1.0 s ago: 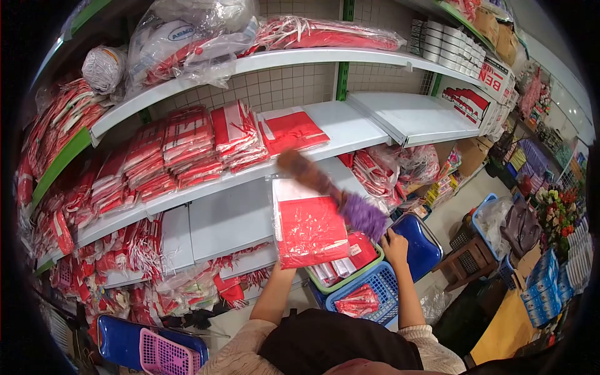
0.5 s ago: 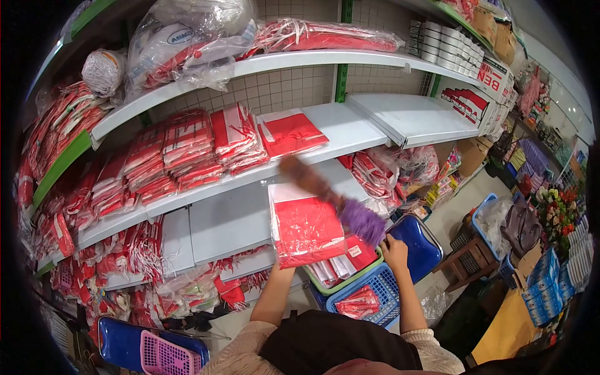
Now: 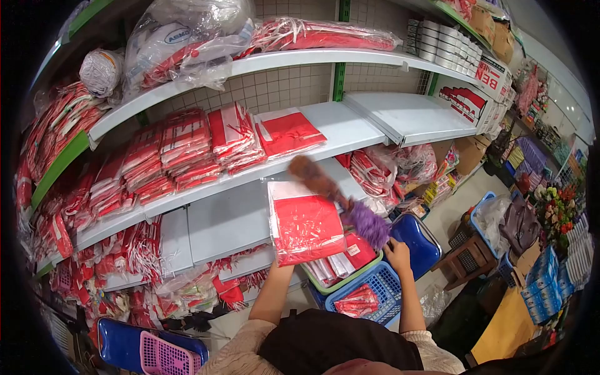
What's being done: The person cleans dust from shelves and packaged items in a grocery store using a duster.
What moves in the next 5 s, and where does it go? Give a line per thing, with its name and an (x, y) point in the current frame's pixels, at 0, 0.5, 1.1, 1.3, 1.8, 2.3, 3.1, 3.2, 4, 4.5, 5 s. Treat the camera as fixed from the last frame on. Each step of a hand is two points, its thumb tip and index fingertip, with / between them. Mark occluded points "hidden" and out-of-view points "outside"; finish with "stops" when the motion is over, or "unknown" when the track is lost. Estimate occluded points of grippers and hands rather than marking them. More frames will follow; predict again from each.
purple and brown feather duster: (345, 202) (337, 219) (353, 143) (348, 129) (344, 126) stops
red and white flag packet: hidden hidden hidden hidden (306, 211) (321, 175) (286, 131) stops
right hand: (386, 245)/(390, 245) (384, 248)/(389, 248) (382, 175)/(384, 168) (371, 156)/(371, 148) (340, 190)/(345, 180) (351, 157)/(354, 152) (314, 125)/(316, 130) (314, 127)/(316, 132) (313, 229)/(318, 216) (338, 269)/(341, 264) (343, 260)/(345, 256)

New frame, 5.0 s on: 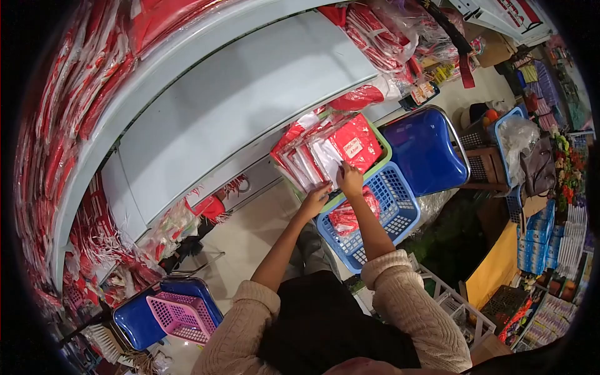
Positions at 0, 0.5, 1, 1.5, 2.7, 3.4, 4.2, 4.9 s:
purple and brown feather duster: outside outside outside outside (385, 67) (438, 130) (392, 176) (434, 144)
red and white flag packet with handwritten label: (325, 160) (329, 184) (331, 192) (300, 216) hidden hidden hidden hidden
right hand: (340, 170)/(342, 162) (338, 217)/(337, 208) (349, 242)/(340, 234) (356, 278)/(338, 276) (395, 160)/(396, 159) (453, 215)/(458, 214) (446, 227)/(451, 226) (450, 225)/(453, 223)

